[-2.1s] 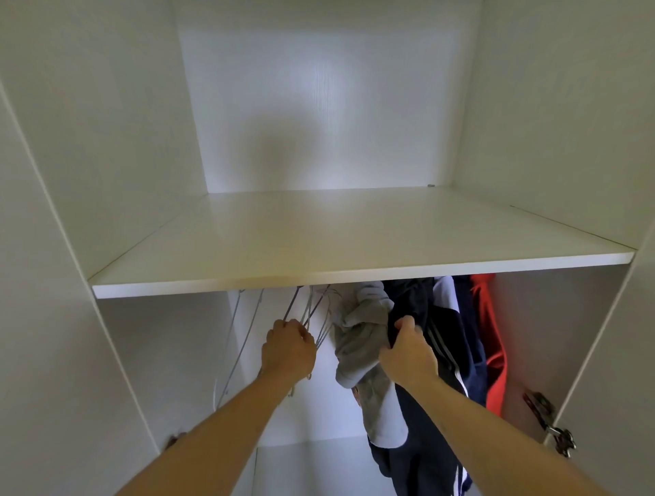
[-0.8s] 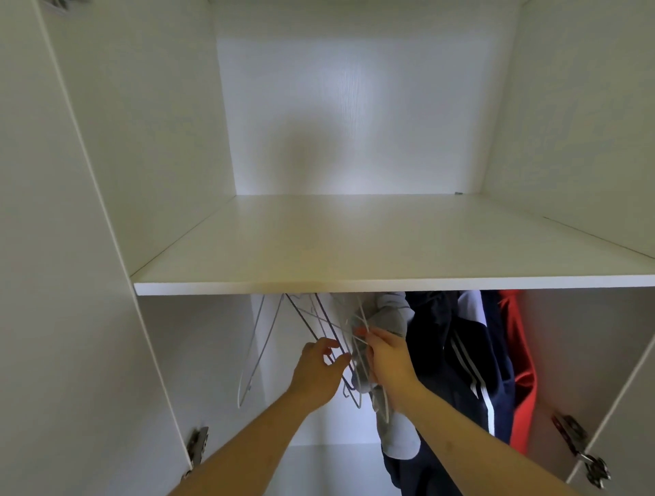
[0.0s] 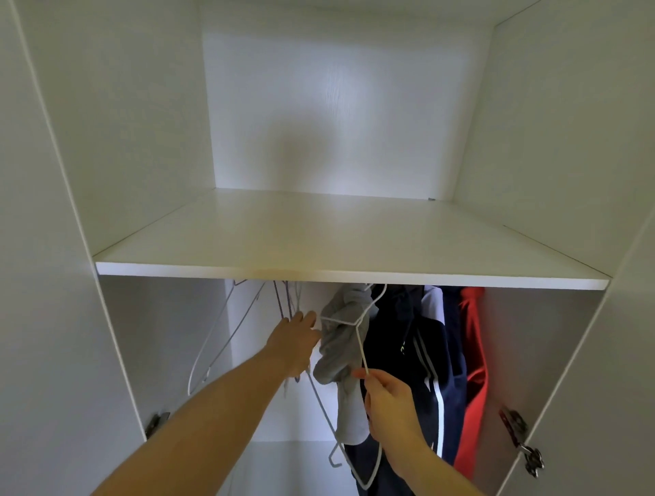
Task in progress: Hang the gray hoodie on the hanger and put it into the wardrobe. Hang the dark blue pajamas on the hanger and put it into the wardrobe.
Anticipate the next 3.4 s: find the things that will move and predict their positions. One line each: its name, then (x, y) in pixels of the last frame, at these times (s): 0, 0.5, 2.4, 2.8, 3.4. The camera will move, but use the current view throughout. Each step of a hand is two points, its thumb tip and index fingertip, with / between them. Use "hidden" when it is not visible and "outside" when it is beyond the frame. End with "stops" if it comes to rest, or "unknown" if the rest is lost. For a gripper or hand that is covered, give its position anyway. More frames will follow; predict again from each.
white wire hanger: (346, 378) (353, 411) outside outside outside
purple wire hanger: (286, 312) (278, 318) (271, 326) stops
left hand: (305, 355)/(312, 331) (300, 341)/(301, 334) outside outside outside
right hand: (363, 376)/(349, 380) (386, 434)/(362, 432) outside unknown

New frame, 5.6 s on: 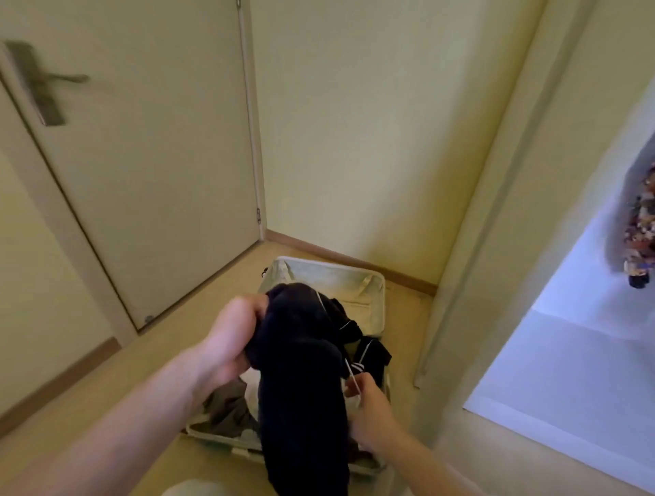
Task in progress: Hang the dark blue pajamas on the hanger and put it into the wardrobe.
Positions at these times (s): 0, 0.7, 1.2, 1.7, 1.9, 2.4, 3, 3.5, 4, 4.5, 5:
white wire hanger: (350, 376) outside outside outside outside outside outside outside outside outside outside
dark blue pajama top: (302, 384) outside outside outside outside outside outside outside outside outside outside
left hand: (275, 322)/(270, 321) (214, 275)/(223, 284) unknown
right hand: (343, 410)/(343, 398) outside outside outside outside outside outside outside outside outside outside

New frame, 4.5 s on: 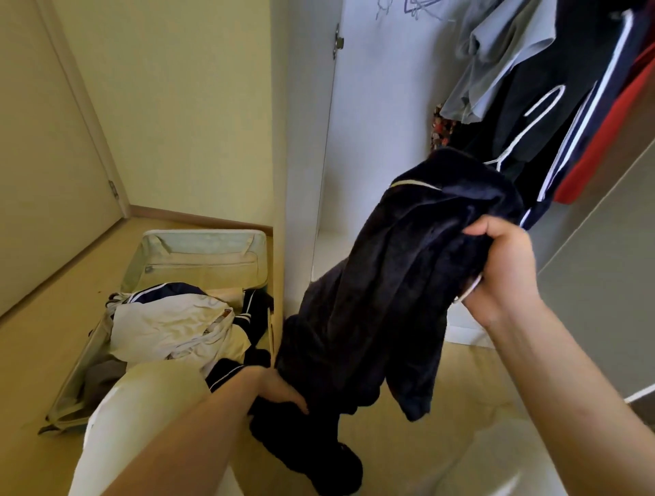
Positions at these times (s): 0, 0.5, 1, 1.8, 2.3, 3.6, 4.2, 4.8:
white wire hanger: (491, 194) (503, 271) (409, 324) (439, 251) (438, 242) (401, 320) (385, 349) (384, 315)
dark blue pajama top: (384, 297) (389, 342) (339, 392) (417, 356) (414, 364) (304, 427) (326, 405) (327, 396)
left hand: (310, 412)/(298, 381) (333, 322)/(332, 317) (358, 309)/(372, 318) (354, 384)/(330, 367) (326, 328)/(330, 341) (301, 326)/(291, 321) (334, 327)/(350, 327) (338, 296)/(342, 304)
right hand: (457, 235)/(445, 214) (467, 290)/(468, 283) (385, 367)/(387, 351) (469, 303)/(467, 303) (455, 275)/(461, 293) (493, 306)/(475, 320) (426, 342)/(426, 366) (466, 344)/(449, 345)

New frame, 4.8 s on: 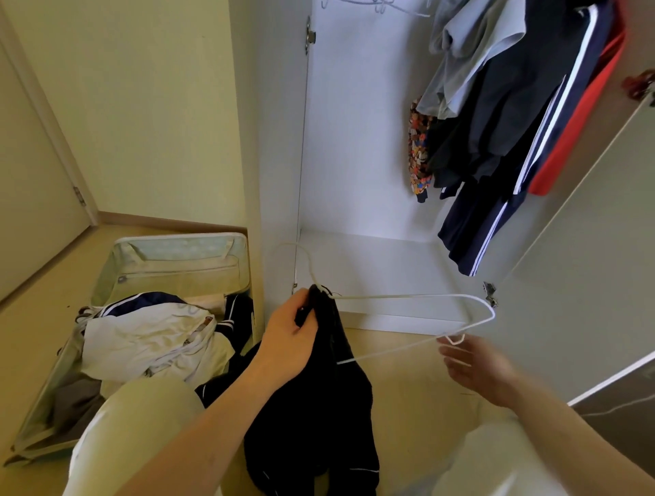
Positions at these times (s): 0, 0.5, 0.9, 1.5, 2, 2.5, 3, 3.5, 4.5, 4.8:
white wire hanger: (368, 319) (367, 304) (350, 320) (326, 325) (353, 324) (342, 312) (335, 307) (346, 300) outside outside
dark blue pajama top: (312, 409) (330, 398) (341, 387) (348, 395) (373, 386) (355, 372) (362, 386) (383, 380) hidden hidden
left hand: (320, 303)/(325, 310) (315, 292)/(324, 301) (300, 310)/(308, 306) (313, 338)/(321, 340) (342, 339)/(349, 343) (336, 322)/(340, 329) (363, 353)/(339, 333) (344, 324)/(339, 314) (543, 67)/(518, 84) outside
right hand: (451, 342)/(435, 344) (398, 369)/(383, 368) (446, 335)/(444, 329) (352, 397)/(343, 387) (324, 432)/(308, 400) (410, 333)/(406, 324) (409, 338)/(409, 347) (417, 340)/(421, 355) outside/(650, 222) outside

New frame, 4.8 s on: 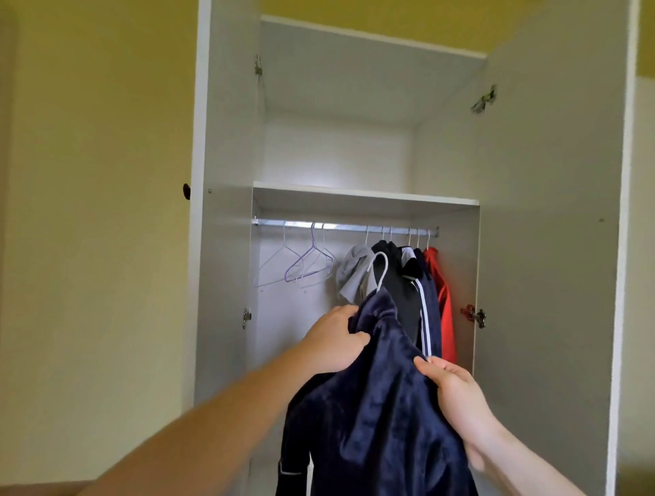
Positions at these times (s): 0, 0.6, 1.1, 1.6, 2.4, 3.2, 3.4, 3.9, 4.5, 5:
white wire hanger: (380, 284) (353, 244) (349, 230) (358, 223) (353, 239) stops
dark blue pajama top: (377, 409) (339, 332) (331, 312) (347, 299) (346, 302) (343, 318) stops
white wire hanger: (317, 268) (317, 268) (317, 268) (315, 266) (317, 264) (325, 263) (325, 270) (330, 279) (345, 287) (357, 289)
purple wire hanger: (309, 264) (309, 264) (309, 264) (309, 264) (302, 261) (303, 254) (304, 250) stops
white wire hanger: (279, 266) (279, 266) (279, 266) (279, 266) (279, 266) (279, 266) (279, 266) (279, 266) (279, 266) (266, 246)
left hand: (365, 331)/(362, 311) (314, 290)/(310, 273) (312, 283)/(313, 273) (301, 282)/(300, 271) (314, 256)/(315, 263) (321, 267)/(323, 279) (321, 278)/(325, 289) (317, 293)/(324, 301) (324, 275)/(325, 271) (297, 243)/(286, 225)
right hand: (410, 365)/(403, 379) (355, 282)/(352, 288) (347, 259)/(341, 263) (356, 243)/(356, 249) (360, 268)/(360, 265) (358, 287)/(359, 273) (360, 295)/(361, 282) (353, 300)/(354, 298) (353, 294)/(348, 301) (368, 295)/(367, 306)

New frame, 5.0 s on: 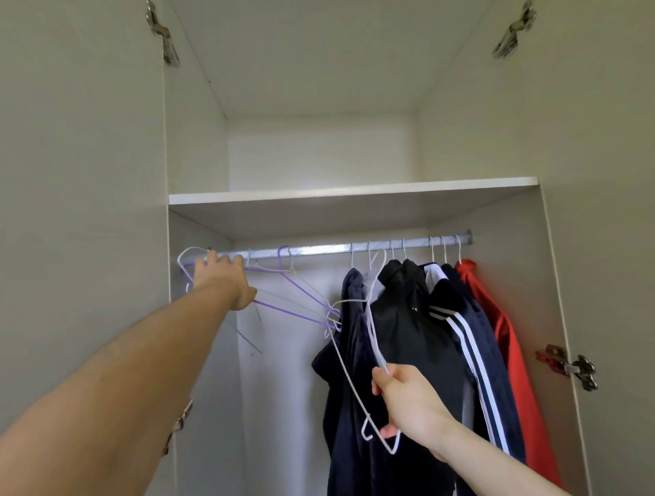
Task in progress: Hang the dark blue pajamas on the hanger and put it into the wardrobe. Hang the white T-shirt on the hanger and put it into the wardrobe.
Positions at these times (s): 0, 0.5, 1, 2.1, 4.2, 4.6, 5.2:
white wire hanger: (363, 348) (349, 337) (343, 332) (342, 333) hidden hidden hidden
purple wire hanger: (271, 291) (273, 304) (275, 304) (271, 306) (258, 315) stops
white wire hanger: (227, 291) (244, 311) (244, 313) (243, 316) (252, 319) stops
left hand: (254, 285)/(237, 259) (257, 287)/(249, 270) (243, 287)/(234, 266) (239, 303)/(214, 297) outside unknown
right hand: (380, 370)/(380, 395) (361, 339)/(356, 355) (358, 337)/(357, 347) (359, 338)/(362, 348) outside unknown

